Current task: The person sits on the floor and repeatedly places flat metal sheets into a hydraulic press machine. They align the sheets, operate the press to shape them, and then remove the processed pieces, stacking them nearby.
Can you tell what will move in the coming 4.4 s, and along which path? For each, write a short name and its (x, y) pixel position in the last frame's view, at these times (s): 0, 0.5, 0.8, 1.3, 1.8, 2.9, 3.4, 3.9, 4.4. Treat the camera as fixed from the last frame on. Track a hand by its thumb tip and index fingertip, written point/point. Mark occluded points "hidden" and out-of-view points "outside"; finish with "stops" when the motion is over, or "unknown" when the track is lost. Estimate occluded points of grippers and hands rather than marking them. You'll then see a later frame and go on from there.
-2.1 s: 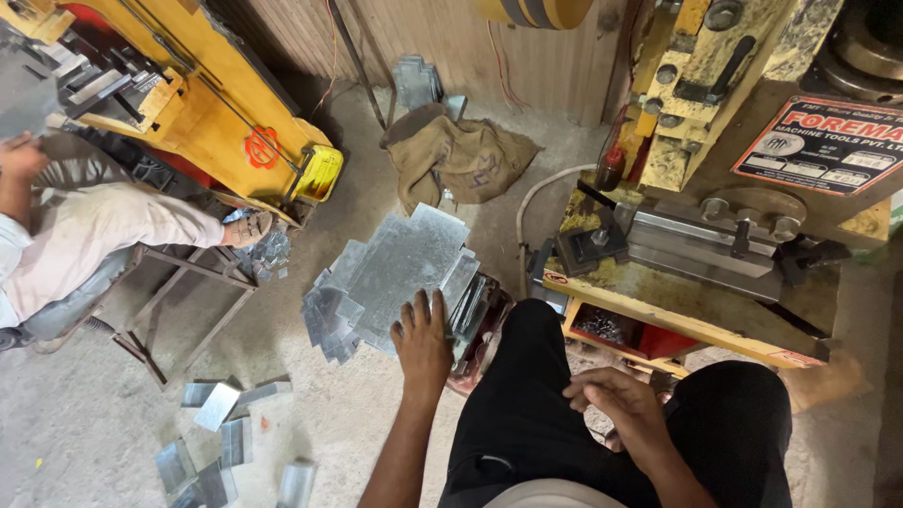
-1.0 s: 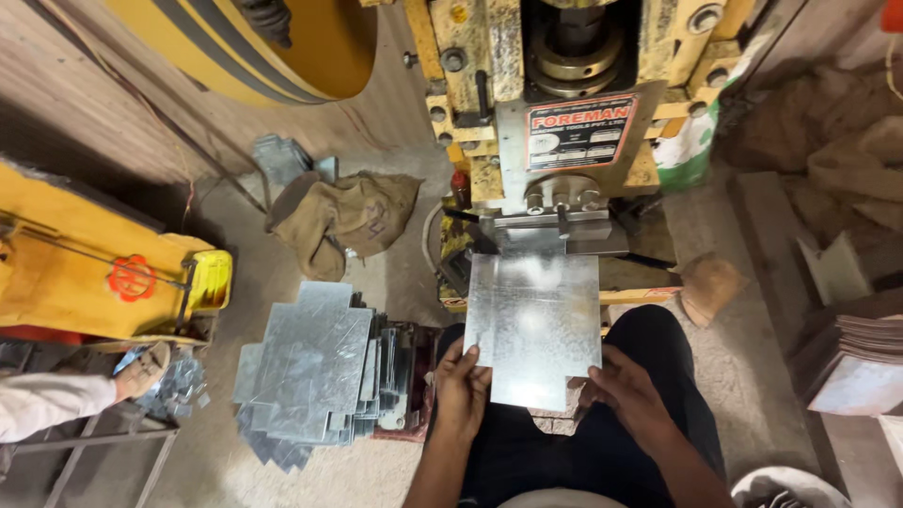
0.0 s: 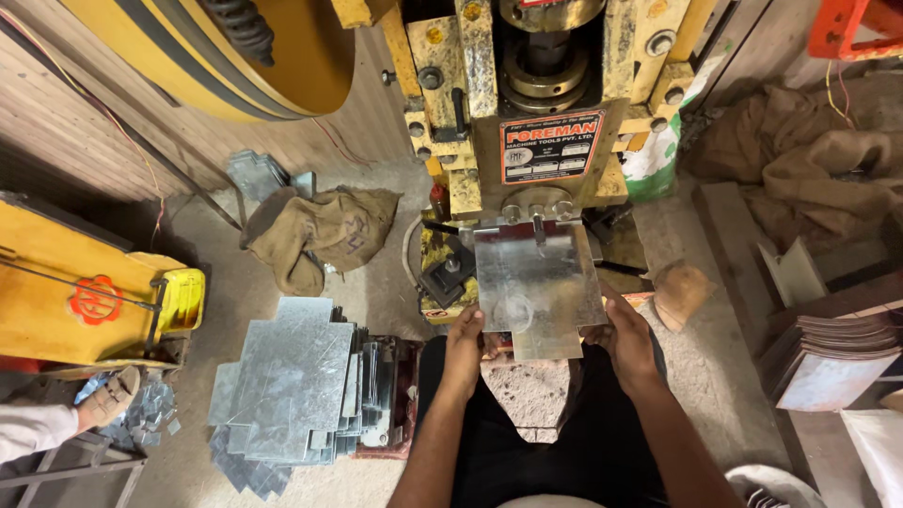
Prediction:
notched galvanized metal sheet: (538, 282) (539, 265) (530, 282) (527, 285) (525, 290) (537, 282) (539, 259) (552, 276) (534, 274)
left hand: (480, 313)/(491, 309) (453, 304)/(486, 303) (466, 301)/(510, 318) (498, 319)/(517, 307) (509, 325)/(507, 313) (478, 315)/(492, 315) (455, 305)/(493, 309) (496, 310)/(519, 305) (496, 321)/(493, 305)
right hand: (612, 302)/(593, 284) (632, 293)/(588, 301) (588, 260)/(575, 257) (542, 451)/(513, 445) (586, 389)/(566, 382) (621, 299)/(583, 304) (632, 285)/(583, 293) (589, 303)/(597, 287) (555, 320)/(546, 315)

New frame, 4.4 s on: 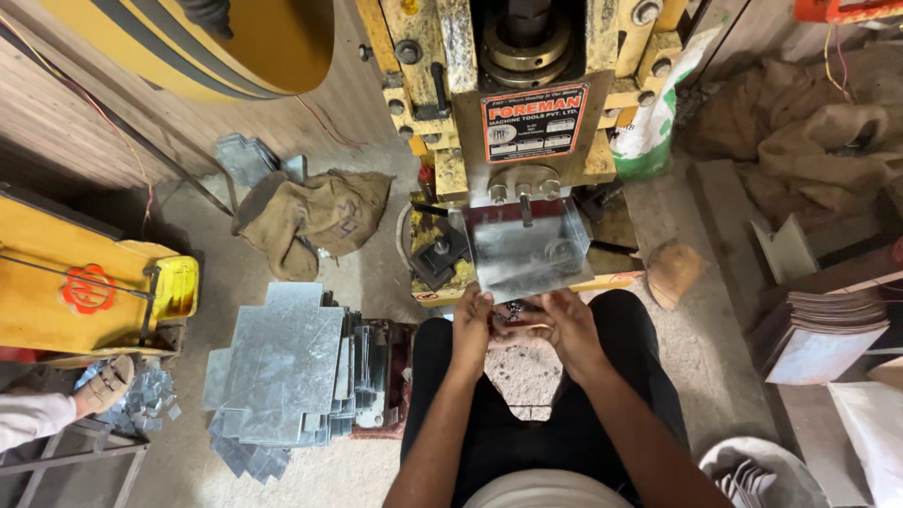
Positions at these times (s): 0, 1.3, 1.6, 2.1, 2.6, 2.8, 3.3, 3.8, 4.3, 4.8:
notched galvanized metal sheet: (526, 251) (528, 231) (527, 233) (532, 333) (530, 290) (524, 288) (529, 256) (527, 241) (530, 238) (525, 247)
left hand: (489, 299)/(486, 283) (522, 314)/(526, 304) (533, 245)/(544, 266) (460, 308)/(483, 316) (472, 324)/(471, 290) (492, 347)/(460, 295) (501, 309)/(470, 269) (491, 275)/(471, 244) (487, 270)/(459, 263) (495, 302)/(457, 258)
right hand: (548, 297)/(539, 292) (546, 300)/(535, 302) (590, 294)/(558, 305) (606, 296)/(573, 263) (570, 328)/(589, 265) (558, 327)/(579, 266) (557, 287)/(578, 261) (561, 271)/(581, 234) (561, 266)/(586, 238) (558, 278)/(573, 255)

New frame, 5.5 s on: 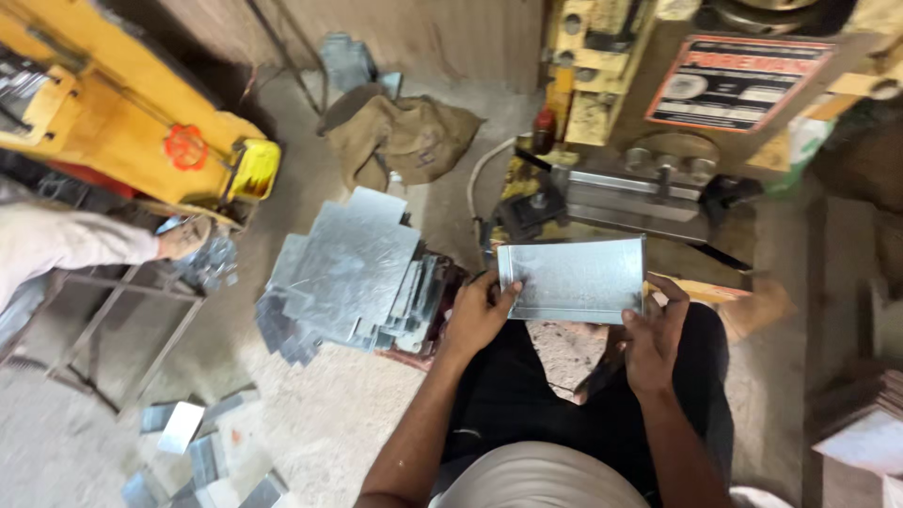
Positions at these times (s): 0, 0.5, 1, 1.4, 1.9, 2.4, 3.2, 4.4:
notched galvanized metal sheet: (571, 279) (218, 360) hidden hidden hidden hidden hidden hidden
notched galvanized metal sheet: (353, 258) (353, 258) (353, 258) (353, 258) (351, 220) (475, 267) (625, 239) (640, 216)
left hand: (516, 286)/(503, 288) (370, 325)/(386, 324) (400, 300)/(383, 278) (384, 261)/(355, 238) (325, 186)/(286, 186) (427, 221)/(421, 230) (558, 240)/(566, 246) (560, 236)/(604, 248)
right hand: (626, 313)/(652, 278) (549, 308)/(530, 293) (560, 315)/(549, 308) (610, 314)/(598, 309) (604, 317)/(591, 310) (596, 341)/(597, 304) (679, 277)/(694, 255) (709, 236)/(701, 236)

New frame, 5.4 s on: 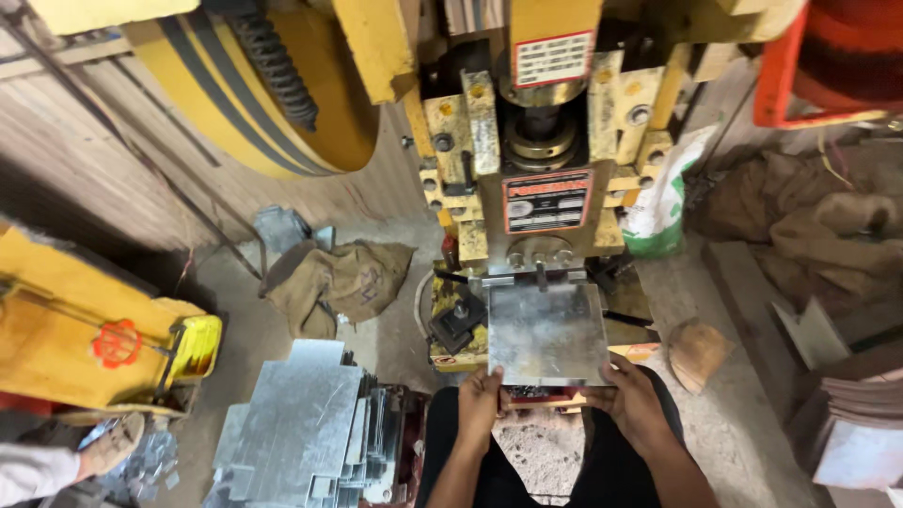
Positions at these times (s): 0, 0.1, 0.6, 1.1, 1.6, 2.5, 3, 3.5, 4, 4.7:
notched galvanized metal sheet: (546, 333) (547, 334) (538, 332) (545, 306) (561, 322) (538, 321) (541, 296) (557, 381) (535, 310) (542, 302)
left hand: (500, 369)/(508, 376) (498, 377)/(500, 397) (467, 365)/(488, 367) (455, 351)/(499, 348) (494, 358)/(510, 354) (506, 377)/(519, 371) (543, 309)/(547, 327) (473, 365)/(507, 371) (495, 351)/(483, 328) (497, 333)/(481, 326)
right hand: (606, 364)/(594, 355) (615, 368)/(597, 363) (618, 352)/(587, 351) (630, 325)/(594, 331) (572, 363)/(574, 352) (555, 356)/(544, 363) (610, 369)/(581, 379) (609, 344)/(586, 336) (561, 348)/(590, 311) (572, 331)/(597, 308)

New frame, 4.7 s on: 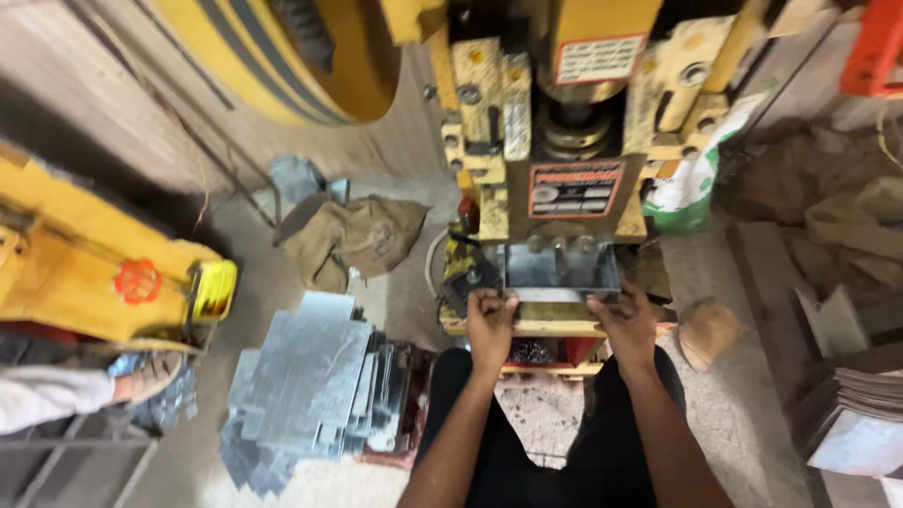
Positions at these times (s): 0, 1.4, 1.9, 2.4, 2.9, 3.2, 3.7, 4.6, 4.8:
notched galvanized metal sheet: (560, 272) outside hidden hidden hidden hidden hidden hidden hidden
notched galvanized metal sheet: (310, 364) (310, 364) (318, 367) (405, 367) (581, 362) (562, 358) (559, 326) (561, 310) (567, 282)
left hand: (510, 301)/(494, 293) (385, 358)/(355, 341) (282, 348)/(252, 358) (390, 379)/(388, 374) (530, 367)/(522, 373) (494, 354)/(495, 340) (512, 355)/(521, 359) (480, 324)/(510, 324) (475, 320)/(508, 319)
right hand: (588, 303)/(616, 280) (476, 454)/(460, 447) (553, 395)/(539, 391) (580, 399)/(560, 406) (663, 393)/(637, 382) (619, 378)/(600, 366) (612, 356)/(604, 345) (651, 323)/(621, 307) (665, 317)/(630, 307)

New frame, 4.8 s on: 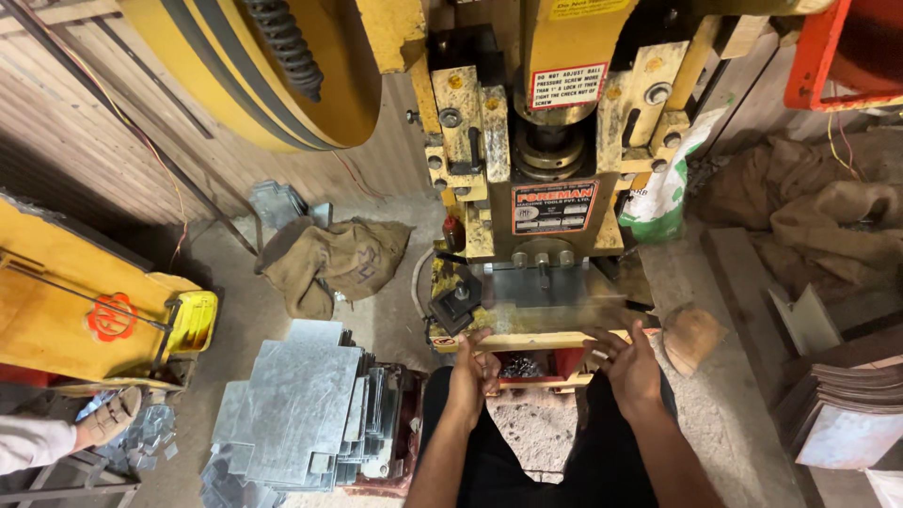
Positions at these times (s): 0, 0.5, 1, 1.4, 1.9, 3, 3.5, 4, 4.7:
notched galvanized metal sheet: (547, 292) (569, 308) (546, 313) (540, 313) (539, 312) (536, 308) (537, 308) (534, 288) (557, 363)
left hand: (459, 333)/(492, 331) (494, 342)/(536, 349) (502, 333)/(494, 327) (490, 348)/(493, 361) (470, 337)/(489, 357) (492, 341)/(486, 323) (494, 344)/(499, 344) (541, 302)/(550, 316) (515, 340)/(516, 345)
right hand: (641, 322)/(608, 313) (627, 330)/(612, 324) (629, 345)/(641, 320) (619, 352)/(602, 332) (626, 329)/(593, 335) (557, 348)/(550, 352) (558, 347)/(551, 349) (587, 343)/(567, 344) (600, 329)/(593, 306)

